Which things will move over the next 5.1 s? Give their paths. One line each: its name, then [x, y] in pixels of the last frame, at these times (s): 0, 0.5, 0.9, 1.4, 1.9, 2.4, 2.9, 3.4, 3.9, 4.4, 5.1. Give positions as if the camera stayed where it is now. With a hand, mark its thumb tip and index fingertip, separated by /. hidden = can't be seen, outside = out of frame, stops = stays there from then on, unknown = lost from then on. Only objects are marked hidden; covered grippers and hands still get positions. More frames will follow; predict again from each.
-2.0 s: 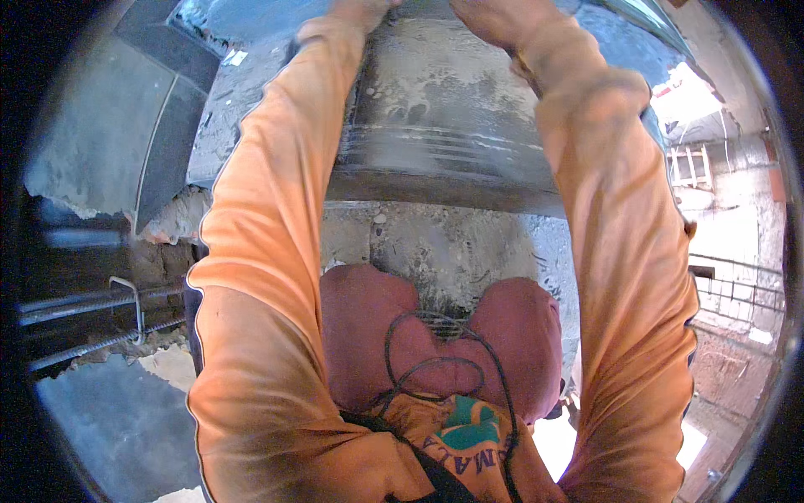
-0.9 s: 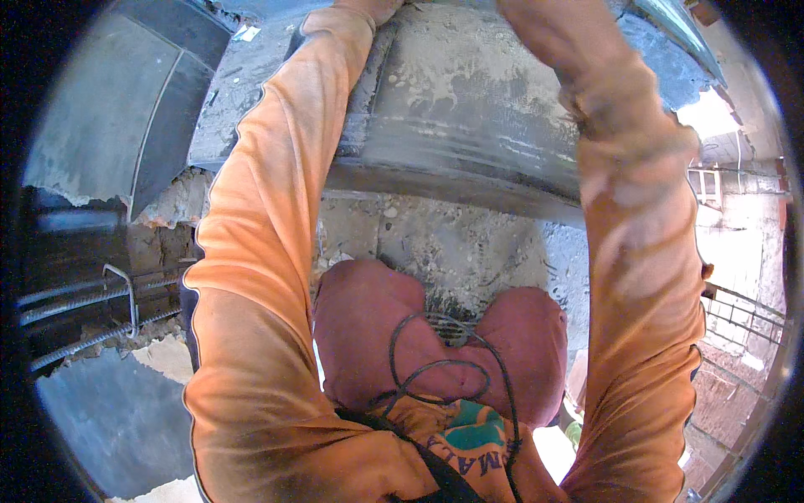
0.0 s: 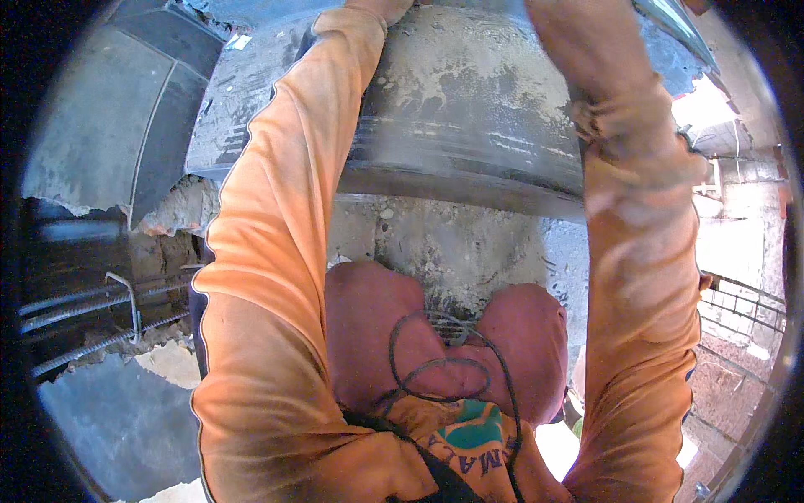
sledgehammer with wooden handle: hidden hidden hidden hidden hidden hidden [634, 72] [654, 328] [646, 335] [650, 287] [662, 267]
steel chisel: hidden hidden outside outside outside outside outside [577, 266] [618, 203] [627, 179] [633, 176]
left hand: outside outside outside outside outside outside outside [581, 274]/[607, 267] [619, 208]/[631, 206] [635, 192]/[639, 180] [639, 191]/[646, 178]
right hand: outside outside outside outside outside outside [636, 109]/[640, 75] [651, 330]/[661, 309] [645, 337]/[651, 320] [669, 278]/[662, 259] [681, 260]/[668, 240]

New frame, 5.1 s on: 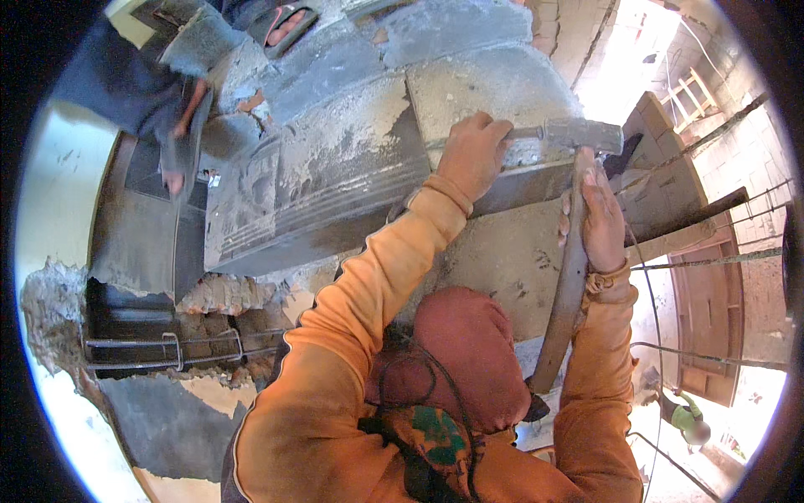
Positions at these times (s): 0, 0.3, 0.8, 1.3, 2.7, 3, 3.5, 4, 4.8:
sledgehammer with wooden handle: [580, 201] [587, 213] [576, 222] [584, 225] [570, 247] [565, 240] [566, 238] [550, 240] [556, 228]
steel chisel: [490, 136] [487, 140] [485, 140] [489, 140] [487, 145] [488, 147] [482, 145] [470, 147] [477, 138]
left hand: [507, 144]/[508, 128] [511, 148]/[513, 131] [507, 146]/[513, 131] [509, 150]/[517, 134] [502, 157]/[509, 139] [501, 160]/[508, 142] [502, 158]/[510, 141] [502, 155]/[504, 138] [504, 139]/[505, 125]
right hand: [593, 179]/[579, 169] [601, 178]/[582, 166] [583, 179]/[569, 191] [599, 188]/[582, 199] [576, 202]/[556, 214] [577, 200]/[558, 213] [580, 200]/[557, 214] [562, 183]/[544, 193] [573, 166]/[555, 179]

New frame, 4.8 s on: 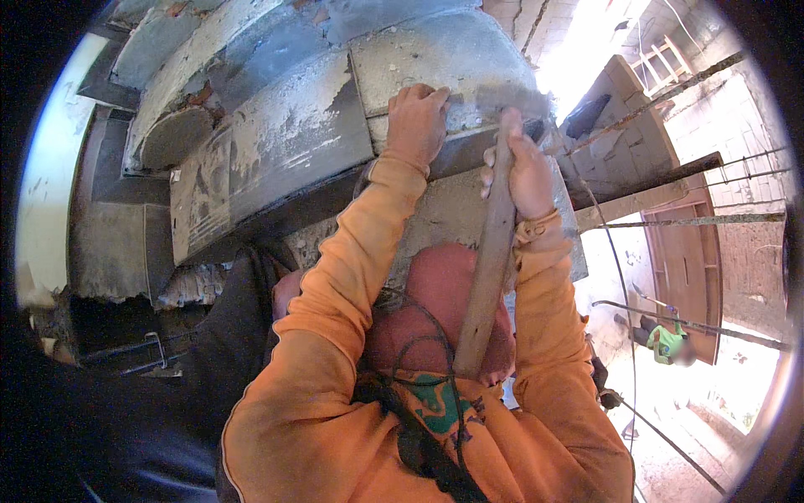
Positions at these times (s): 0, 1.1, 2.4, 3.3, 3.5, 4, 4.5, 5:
sledgehammer with wooden handle: [501, 189] [518, 161] [500, 174] [509, 175] [487, 172] [482, 177] [491, 180] [505, 178]
steel chisel: [417, 106] [417, 100] [411, 101] [410, 101] [398, 99] [408, 102] [397, 105] [397, 105]
left hand: [445, 104]/[445, 91] [436, 97]/[436, 87] [425, 104]/[422, 100] [422, 106]/[420, 104] [420, 101]/[419, 99] [427, 103]/[422, 99] [371, 158]/[345, 107] [334, 187]/[307, 135]
right hand: [514, 126]/[498, 139] [501, 86]/[486, 108] [487, 99]/[475, 124] [493, 103]/[477, 125] [478, 104]/[465, 122] [489, 103]/[475, 131] [487, 103]/[472, 129] [492, 99]/[474, 125]

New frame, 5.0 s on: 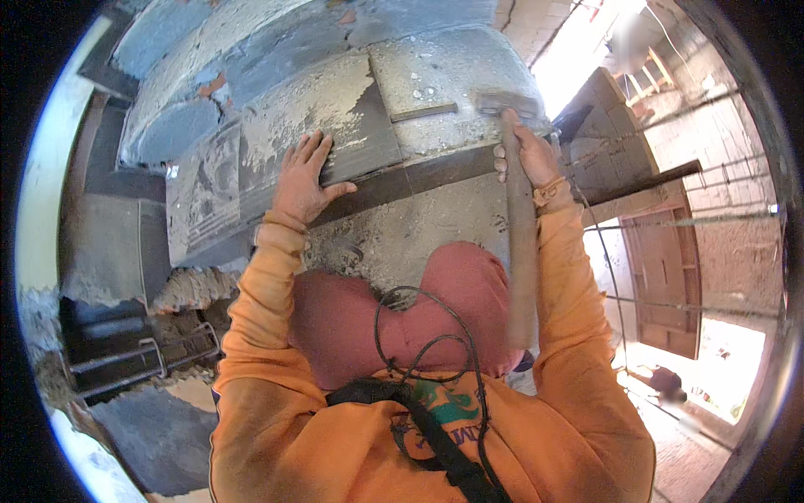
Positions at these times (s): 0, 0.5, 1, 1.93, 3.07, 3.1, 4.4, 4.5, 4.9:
sledgehammer with wooden handle: [518, 182] [524, 163] [536, 171] [524, 183] [499, 188] [498, 190] [456, 227] [461, 229] [457, 233]
left hand: [353, 184]/[329, 131] [348, 183]/[306, 142] [311, 195]/[263, 168] [303, 193]/[260, 169] [298, 191]/[278, 156] [297, 193]/[277, 157] [275, 206]/[247, 197] [278, 209]/[250, 193] [289, 200]/[284, 163]
right hand: [510, 110]/[490, 132] [514, 109]/[504, 126] [524, 113]/[513, 130] [508, 110]/[496, 130] [492, 111]/[480, 136] [494, 112]/[482, 134] [449, 226]/[455, 222] [448, 223]/[462, 219] [380, 158]/[355, 140]

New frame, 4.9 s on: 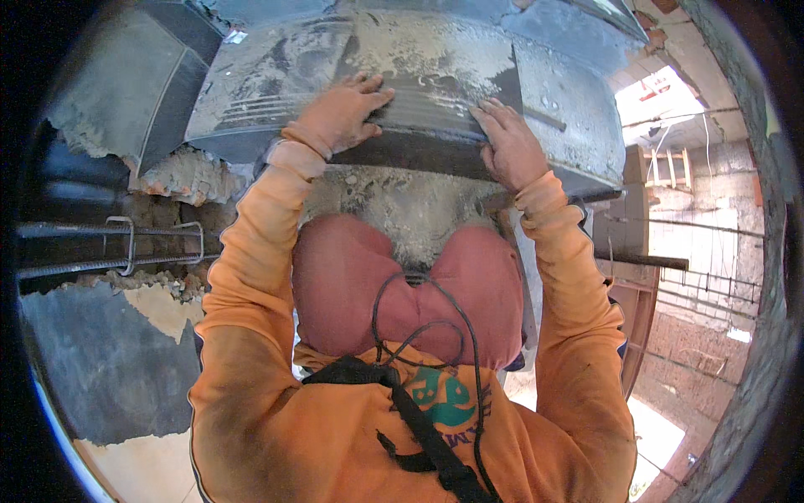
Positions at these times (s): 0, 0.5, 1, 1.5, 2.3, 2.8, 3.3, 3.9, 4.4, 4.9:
sledgehammer with wooden handle: [506, 229] [506, 229] [506, 229] [506, 229] [534, 269] [568, 209] [580, 212] [587, 214] [580, 210] [593, 209]
left hand: [372, 128]/[389, 89] [367, 112]/[390, 85] [403, 141]/[392, 83] [401, 134]/[392, 82] [422, 144]/[412, 76] [419, 152]/[403, 83] [351, 121]/[306, 124] [347, 136]/[361, 143] [340, 130]/[354, 139] [345, 129]/[362, 136]
right hand: [492, 138]/[481, 110] [482, 127]/[469, 99] [533, 121]/[531, 108] [537, 123]/[537, 117] [525, 276]/[535, 259] [572, 179]/[566, 192] [579, 184]/[572, 199] [587, 173]/[575, 190] [585, 171]/[573, 188] [587, 178]/[579, 197]

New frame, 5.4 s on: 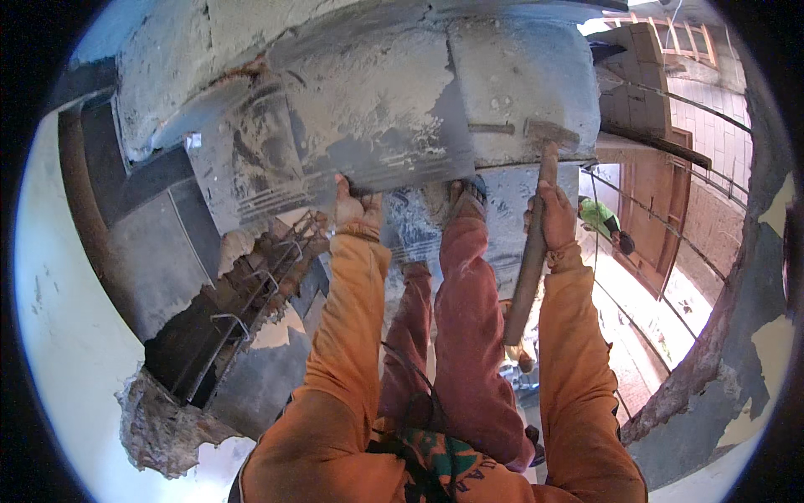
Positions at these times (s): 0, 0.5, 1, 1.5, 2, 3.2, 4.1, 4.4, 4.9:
sledgehammer with wooden handle: [541, 207] [546, 213] [556, 185] [504, 159] [533, 168] [538, 199] [529, 175] [520, 177] [445, 138]
left hand: [332, 172]/[348, 163] [342, 173]/[359, 166] [352, 177]/[367, 175] [290, 146]/[264, 140] [289, 128]/[262, 118] [319, 206]/[309, 201] [321, 184]/[333, 179] [328, 181]/[339, 177] [327, 215]/[331, 201]
right hand: [542, 178]/[537, 189] [552, 179]/[545, 191] [563, 152]/[560, 163] [515, 145]/[522, 151] [546, 145]/[544, 158] [542, 179]/[537, 185] [525, 191]/[540, 177] [517, 188]/[531, 170] [436, 125]/[442, 98]

